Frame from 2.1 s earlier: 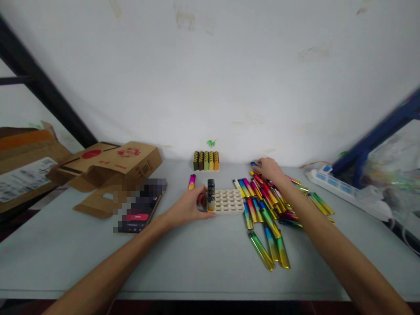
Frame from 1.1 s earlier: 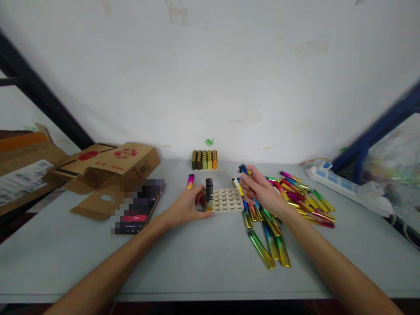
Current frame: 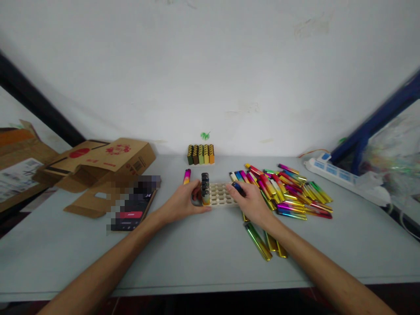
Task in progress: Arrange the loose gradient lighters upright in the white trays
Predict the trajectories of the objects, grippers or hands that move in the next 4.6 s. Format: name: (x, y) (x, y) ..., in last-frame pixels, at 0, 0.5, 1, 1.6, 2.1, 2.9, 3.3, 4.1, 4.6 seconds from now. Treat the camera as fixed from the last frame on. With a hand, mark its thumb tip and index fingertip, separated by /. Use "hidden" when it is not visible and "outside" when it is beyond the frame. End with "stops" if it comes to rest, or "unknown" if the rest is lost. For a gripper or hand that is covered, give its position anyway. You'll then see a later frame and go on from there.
blue-gold gradient lighter: (240, 189) (241, 189) (226, 179) (210, 179) stops
red-gold gradient lighter: (256, 171) (256, 171) (256, 171) (256, 171) (256, 171) (240, 172) (242, 182) stops
right hand: (226, 186)/(235, 199) (229, 186)/(235, 197) (224, 181)/(218, 180) (213, 181)/(215, 184) (241, 169)/(237, 167) (236, 170)/(237, 177) (229, 179)/(239, 191) (229, 183)/(238, 194) (227, 184)/(237, 191)

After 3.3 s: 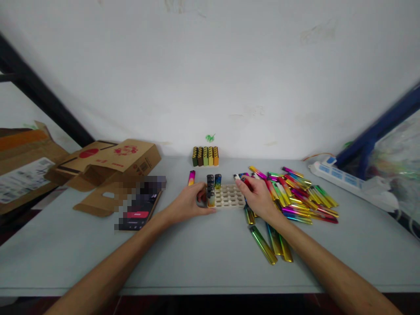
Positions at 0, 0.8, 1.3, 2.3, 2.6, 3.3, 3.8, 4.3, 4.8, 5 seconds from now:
red-gold gradient lighter: (247, 184) (247, 188) (245, 186) (222, 182) (217, 184) stops
magenta-gold gradient lighter: hidden hidden hidden hidden hidden (264, 177) (258, 180) (256, 173) (255, 178) (255, 181)
right hand: (234, 181)/(244, 193) (234, 185)/(243, 196) (232, 185)/(242, 193) (223, 187)/(221, 179) (222, 190)/(222, 176) (255, 176)/(256, 176) (249, 181)/(258, 186) (258, 164)/(256, 170) unknown

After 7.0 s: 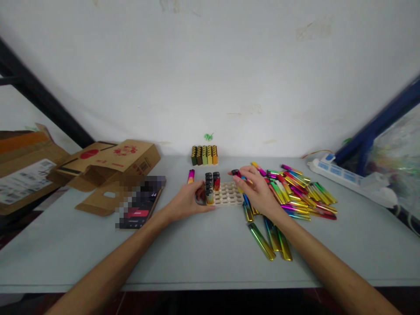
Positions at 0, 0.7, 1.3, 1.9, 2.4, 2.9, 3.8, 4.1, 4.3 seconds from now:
magenta-gold gradient lighter: (240, 176) (222, 184) (219, 185) stops
magenta-gold gradient lighter: hidden hidden hidden hidden (247, 176) (248, 167) (255, 179) (249, 176) (242, 174)
right hand: (235, 178)/(231, 179) (220, 189)/(220, 184) (219, 189)/(218, 187) (236, 184)/(237, 185) (248, 177)/(247, 175) (247, 169)/(244, 169) (243, 176)/(253, 189) (239, 175)/(242, 183) (238, 176)/(234, 176)

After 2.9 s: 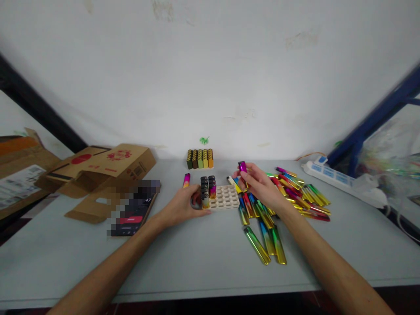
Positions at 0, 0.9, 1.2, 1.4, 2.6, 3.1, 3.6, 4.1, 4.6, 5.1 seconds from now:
magenta-gold gradient lighter: (243, 171) (250, 183) (244, 180) (237, 178) (234, 180) (218, 191) (215, 192) (213, 193) stops
right hand: (241, 173)/(239, 173) (238, 180)/(248, 193) (234, 179)/(238, 187) (233, 180)/(229, 180) (230, 184)/(228, 181) (216, 196)/(215, 190) (213, 199)/(214, 192) (212, 201)/(215, 195) (213, 200)/(217, 199) (240, 200)/(248, 201)

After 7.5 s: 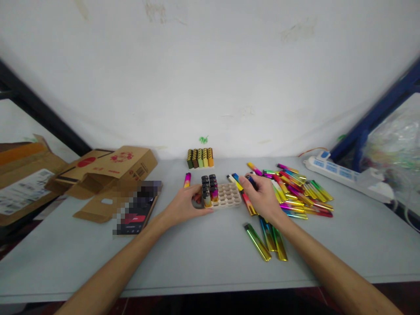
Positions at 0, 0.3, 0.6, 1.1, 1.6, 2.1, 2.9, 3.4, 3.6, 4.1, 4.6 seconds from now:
blue-gold gradient lighter: (253, 183) (254, 180) (254, 181) (233, 182) (235, 186) (222, 190) (219, 198) (215, 196) stops
magenta-gold gradient lighter: hidden hidden hidden hidden hidden hidden hidden (250, 184) (250, 184) (250, 184) (249, 172)
right hand: (239, 178)/(251, 192) (243, 177)/(251, 191) (241, 176)/(251, 191) (233, 183)/(227, 180) (231, 179)/(227, 185) (222, 190)/(223, 183) (219, 202)/(216, 195) (216, 202)/(221, 196) (228, 189)/(231, 187) (248, 184)/(249, 185) (244, 173)/(243, 172)

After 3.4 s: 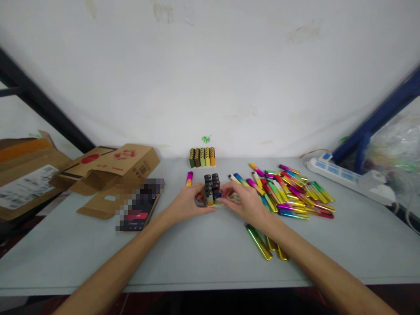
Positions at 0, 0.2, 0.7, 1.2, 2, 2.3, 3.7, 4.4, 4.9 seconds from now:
magenta-gold gradient lighter: (252, 184) (252, 184) (252, 184) (252, 171) (257, 179) (257, 178) (230, 185) (226, 186) (226, 186)
right hand: (218, 201)/(224, 195) (230, 188)/(233, 186) (250, 184)/(251, 185) (247, 173)/(246, 172) (246, 176)/(256, 188) (244, 173)/(256, 188) (226, 186)/(227, 192) (247, 175)/(244, 175) (245, 179)/(244, 179)

